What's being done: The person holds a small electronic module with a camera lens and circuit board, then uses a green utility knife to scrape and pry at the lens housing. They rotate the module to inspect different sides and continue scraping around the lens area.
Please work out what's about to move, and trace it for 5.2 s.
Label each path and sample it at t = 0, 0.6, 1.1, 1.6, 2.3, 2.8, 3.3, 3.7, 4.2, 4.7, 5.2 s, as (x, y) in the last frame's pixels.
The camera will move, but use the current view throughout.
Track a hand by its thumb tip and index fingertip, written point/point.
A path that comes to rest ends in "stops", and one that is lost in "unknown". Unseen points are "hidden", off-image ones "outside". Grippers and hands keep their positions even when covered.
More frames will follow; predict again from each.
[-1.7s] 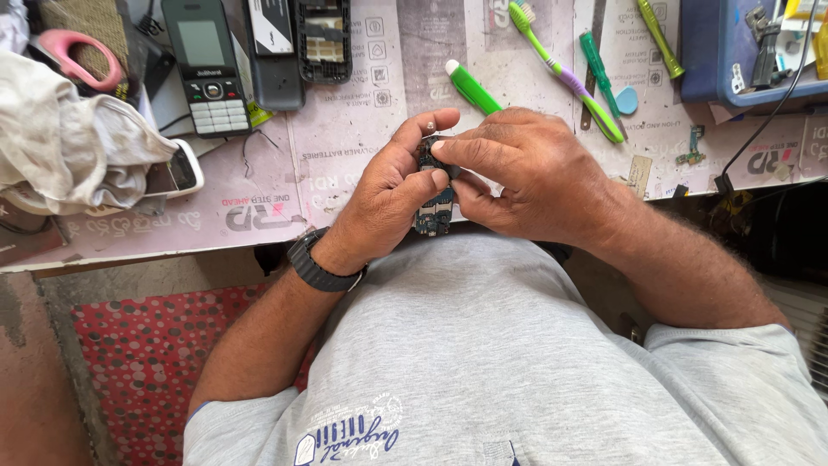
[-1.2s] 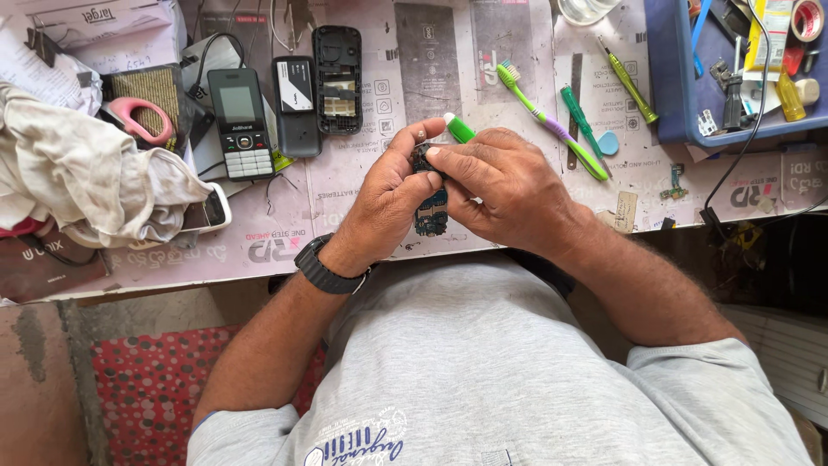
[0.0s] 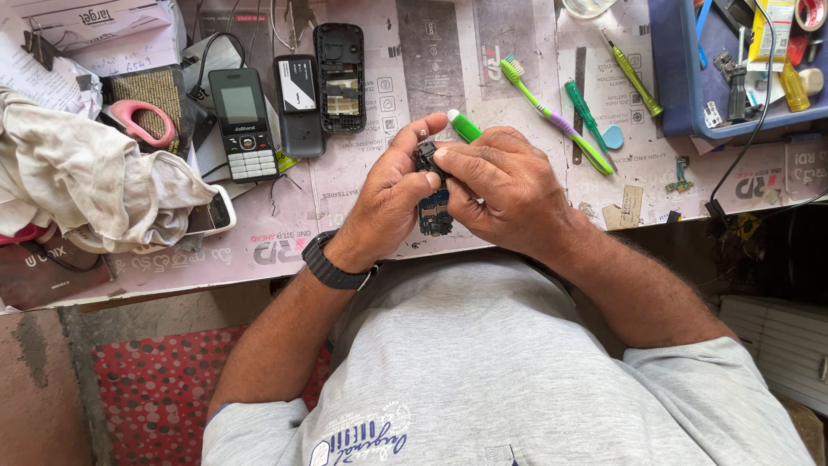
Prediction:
phone circuit board with black plastic housing: (432, 188) (431, 190) (431, 189) (432, 189) (431, 191) (430, 184) (414, 171) (416, 171) (422, 173) (425, 191) (435, 190)
left hand: (430, 179)/(445, 120) (428, 181)/(446, 120) (427, 182)/(447, 121) (427, 182)/(449, 122) (429, 180)/(452, 124) (425, 174)/(444, 117) (397, 158)/(412, 97) (398, 160)/(413, 97) (408, 164)/(420, 98) (411, 178)/(446, 112) (417, 157)/(444, 122)
right hand: (450, 178)/(443, 154) (449, 178)/(438, 156) (448, 177)/(437, 154) (448, 176)/(440, 154) (449, 175)/(439, 156) (448, 181)/(455, 144) (474, 174)/(461, 168) (454, 183)/(441, 171) (450, 188)/(441, 186) (455, 192)/(431, 183) (449, 195)/(429, 188)

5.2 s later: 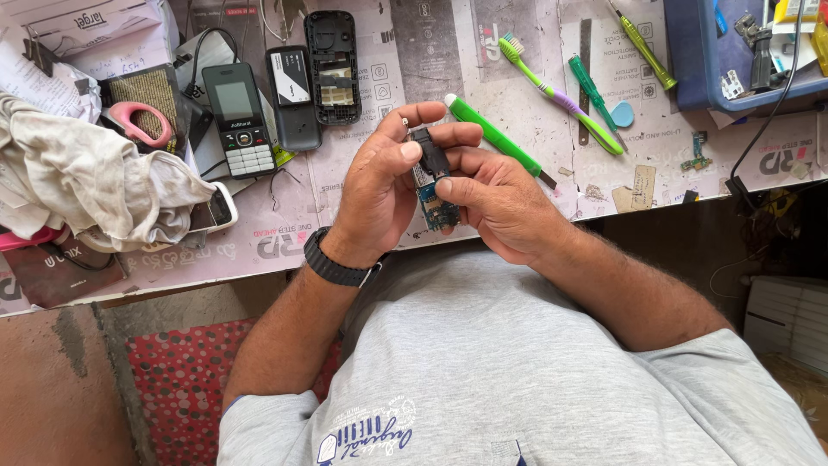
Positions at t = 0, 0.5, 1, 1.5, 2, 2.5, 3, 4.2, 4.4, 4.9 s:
phone circuit board with black plastic housing: (432, 179) (440, 177) (449, 171) (460, 186) (457, 202) (450, 202) (453, 205) (459, 183) (456, 179) (455, 174)
left hand: (409, 145)/(439, 107) (399, 150)/(428, 104) (442, 186)/(416, 123) (432, 197)/(456, 144) (437, 216)/(465, 160) (433, 213)/(453, 147) (428, 205)/(451, 139) (449, 192)/(431, 163) (461, 189)/(438, 160) (463, 187)/(436, 163)
right hand: (446, 184)/(427, 177) (455, 171)/(438, 164) (470, 158)/(447, 153) (470, 179)/(446, 172) (467, 196)/(441, 186) (466, 209)/(440, 199) (471, 207)/(443, 197) (468, 186)/(445, 169) (466, 182)/(450, 160) (454, 187)/(450, 164)

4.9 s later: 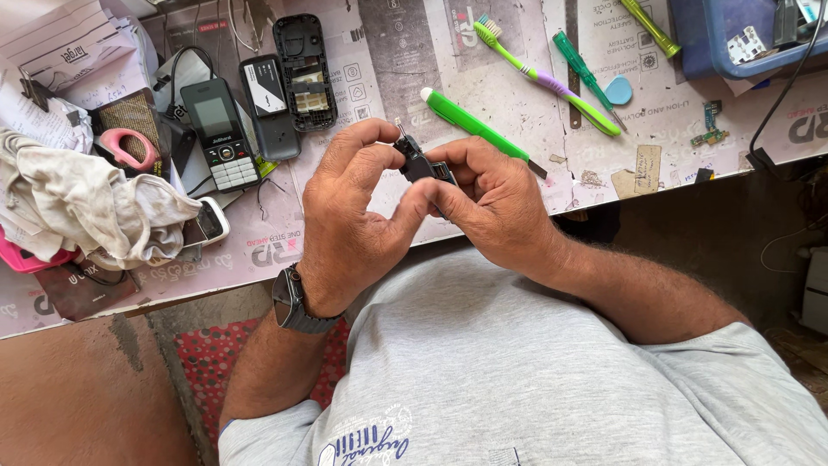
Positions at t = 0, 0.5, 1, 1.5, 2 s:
left hand: (435, 188)/(404, 166) (430, 189)/(407, 167) (432, 193)/(407, 176) (418, 203)/(410, 181) (433, 202)/(409, 177)
right hand: (430, 188)/(427, 162) (435, 190)/(427, 165) (431, 197)/(425, 166) (426, 206)/(430, 170) (430, 205)/(429, 167)

